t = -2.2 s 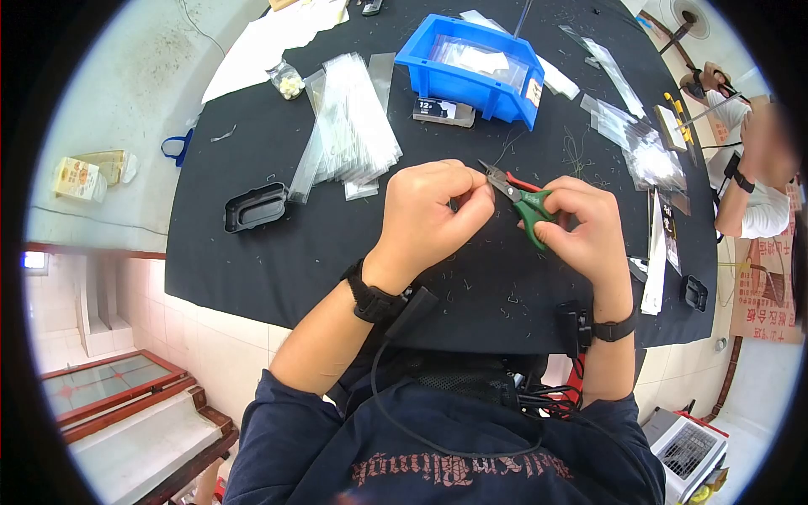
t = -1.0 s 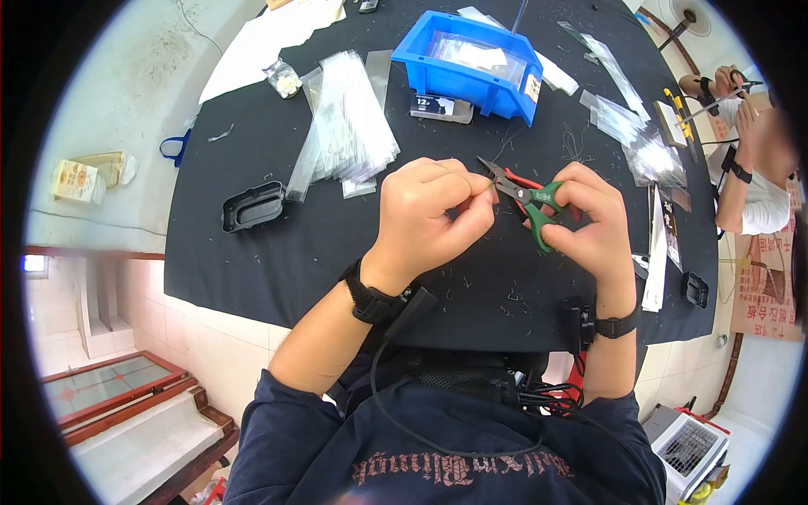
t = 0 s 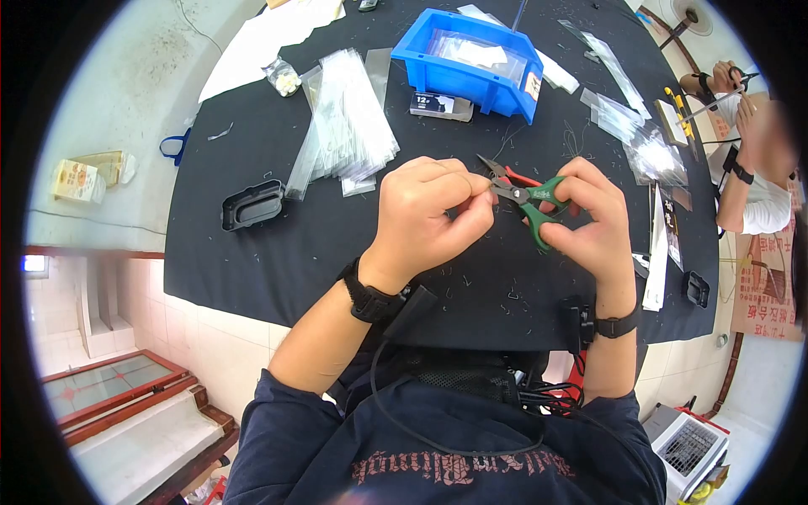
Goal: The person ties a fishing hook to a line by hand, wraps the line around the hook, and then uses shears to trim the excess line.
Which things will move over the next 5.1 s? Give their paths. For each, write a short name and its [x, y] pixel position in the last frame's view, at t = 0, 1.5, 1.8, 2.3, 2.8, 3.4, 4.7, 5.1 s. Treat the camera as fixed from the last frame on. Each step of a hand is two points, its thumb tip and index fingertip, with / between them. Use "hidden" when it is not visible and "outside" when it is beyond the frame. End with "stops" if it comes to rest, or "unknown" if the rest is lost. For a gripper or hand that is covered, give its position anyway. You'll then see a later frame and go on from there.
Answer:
green-handled scissors: [529, 199] [530, 200] [562, 174] [596, 160] [603, 167] [612, 168] [605, 173] [605, 170]
fishing hook with line: [491, 183] [490, 185] [481, 169] [473, 151] hidden hidden outside hidden
left hand: [475, 193]/[480, 193] [476, 194]/[480, 197] [471, 180]/[482, 190] [467, 158]/[480, 177] unknown
right hand: [546, 225]/[563, 207] [546, 224]/[558, 208] [558, 199]/[570, 195] [593, 182]/[606, 195] [608, 187]/[614, 182] [615, 184]/[620, 179] [623, 194]/[620, 190] outside

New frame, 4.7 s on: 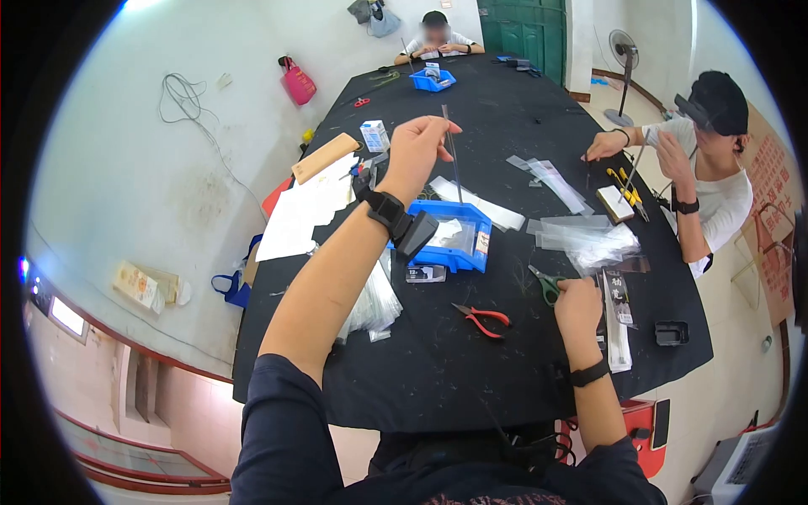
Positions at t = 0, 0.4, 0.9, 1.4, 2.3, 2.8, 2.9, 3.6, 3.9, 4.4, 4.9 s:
fishing hook with line: [446, 120] [448, 111] [444, 103] [437, 107] [439, 113] [445, 137] [443, 144] [446, 145] [455, 160] [453, 162] [461, 185]
left hand: [444, 120]/[458, 130] [447, 114]/[463, 123] [443, 106]/[458, 116] [434, 109]/[448, 118] [420, 114]/[431, 115] [419, 171]/[438, 160] [403, 174]/[414, 153] [422, 187]/[420, 176] [437, 199]/[450, 206] [429, 199]/[433, 205] [454, 197]/[463, 193]
right hand: [565, 293]/[564, 291] [491, 129]/[482, 121] [448, 96]/[439, 98] [436, 100]/[433, 104] [440, 98]/[437, 103] [460, 96]/[454, 103] [460, 98]/[453, 105] [464, 102]/[459, 108] [466, 103]/[461, 108] [472, 103]/[465, 108] [480, 103]/[470, 102]

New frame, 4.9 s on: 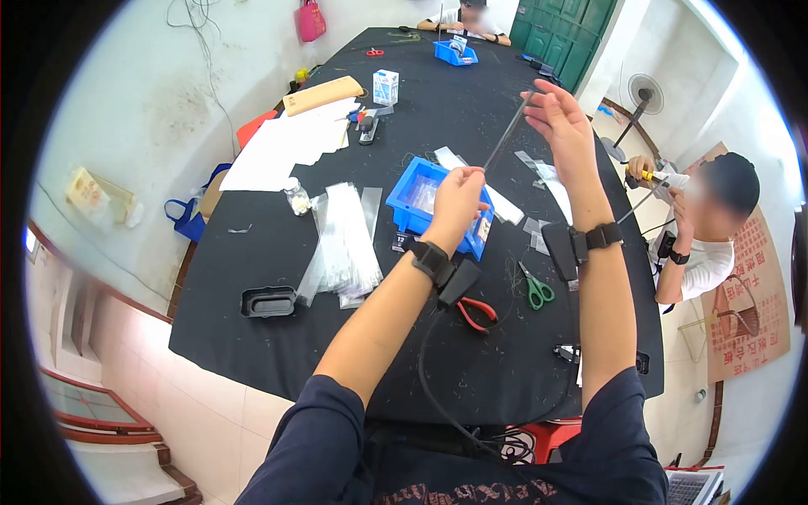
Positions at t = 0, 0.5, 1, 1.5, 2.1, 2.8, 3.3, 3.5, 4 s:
clear plastic sleeve: hidden hidden hidden [559, 233] [571, 207] [561, 118] [566, 72] [547, 55] [539, 50]
left hand: [478, 174]/[484, 173] [477, 179]/[490, 186] [482, 178]/[491, 188] [480, 178]/[491, 189] [481, 177]/[492, 187] [483, 179]/[490, 188] stops
right hand: [548, 94]/[535, 87] [563, 213]/[570, 211] [564, 209]/[570, 208] [565, 205]/[572, 204] [570, 206]/[572, 199] [563, 112]/[571, 105] [535, 68]/[580, 70] [523, 58]/[570, 53] [515, 56]/[559, 45]

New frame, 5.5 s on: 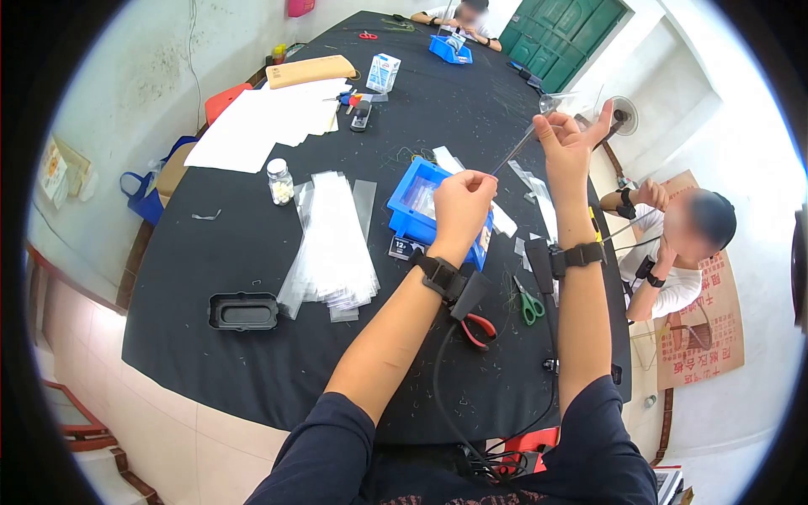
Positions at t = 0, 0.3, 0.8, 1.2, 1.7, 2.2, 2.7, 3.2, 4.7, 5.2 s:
fishing hook with line: [491, 175] [491, 176] [482, 176] hidden hidden hidden hidden hidden [452, 311] [447, 314]
clear plastic sleeve: [564, 100] [540, 114] [523, 133] [527, 130] [517, 144] [617, 72] [457, 159] [321, 260] hidden hidden
left hand: [488, 180]/[494, 182] [493, 180]/[495, 185] [485, 180]/[488, 188] [510, 175]/[513, 182] [626, 286]/[619, 288] [648, 330]/[631, 330] [632, 418]/[615, 401] [628, 416]/[613, 400] [438, 332]/[432, 320] [434, 330]/[430, 323]
right hand: [538, 118]/[604, 106] [518, 135]/[564, 116] [491, 167]/[489, 165] [539, 133]/[554, 109] [558, 100]/[562, 96] [657, 48]/[659, 47] [360, 204]/[365, 201] [335, 289]/[334, 269] [491, 288]/[489, 282] [473, 282]/[481, 280]

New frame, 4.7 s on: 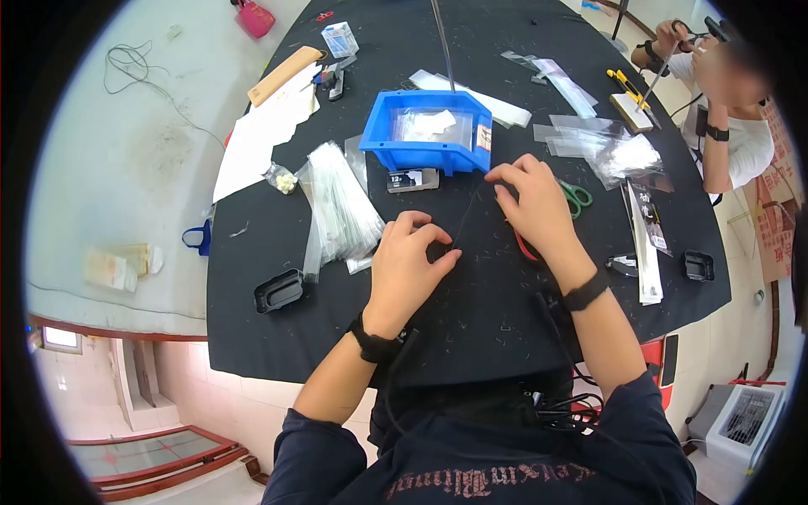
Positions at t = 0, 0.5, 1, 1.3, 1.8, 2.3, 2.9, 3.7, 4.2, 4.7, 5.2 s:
fishing hook with line: [462, 227] [464, 232] [471, 221] [450, 242] [450, 223] [465, 231] [466, 232] [468, 234] [441, 211] [469, 237] [476, 237]
left hand: [453, 254]/[441, 243] [450, 254]/[444, 247] [455, 237]/[449, 234] [444, 226]/[455, 230] [431, 214]/[438, 218] [427, 234]/[423, 244] [403, 280]/[396, 279] [359, 322]/[369, 314] [394, 215]/[395, 212] [455, 240]/[461, 230] [456, 235]/[470, 232]
right hand: [501, 189]/[496, 182] [487, 189]/[496, 184] [506, 191]/[513, 186] [467, 231]/[462, 210] [466, 233]/[456, 218] [482, 205]/[479, 202] [487, 205]/[479, 200] [489, 203]/[483, 199] [484, 197]/[476, 194] [497, 215]/[473, 223] [489, 194]/[468, 199]

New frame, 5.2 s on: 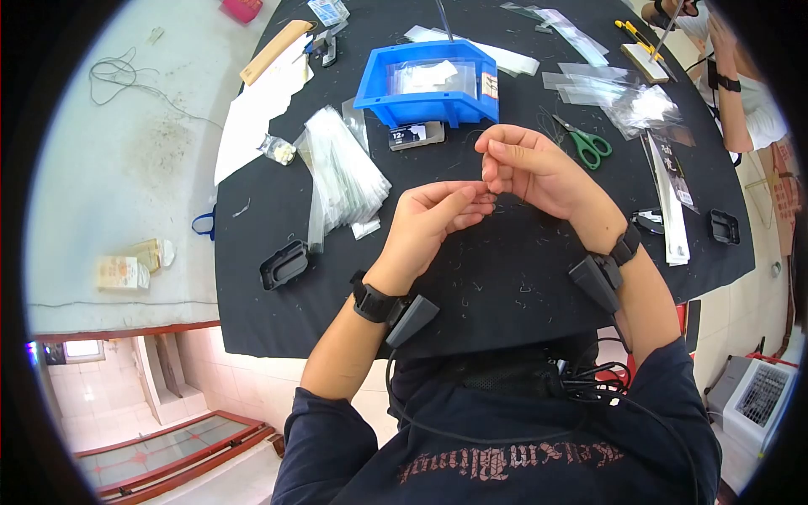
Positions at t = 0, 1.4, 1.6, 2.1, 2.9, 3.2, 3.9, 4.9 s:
fishing hook with line: [487, 189] [455, 179] [455, 177] [463, 174] [451, 184] [457, 184] [463, 149] [471, 151]
left hand: [466, 188]/[481, 185] [437, 173]/[454, 168] [429, 171]/[457, 158] [398, 168]/[453, 142] [404, 170]/[463, 144] [405, 169]/[464, 145] [457, 187]/[453, 157] [455, 184]/[464, 183]
right hand: [498, 141]/[475, 147] [463, 187]/[475, 178] [468, 180]/[480, 171] [475, 174]/[483, 159] [468, 185]/[478, 177] [471, 185]/[478, 177] [476, 157]/[476, 149] [476, 149]/[472, 145]

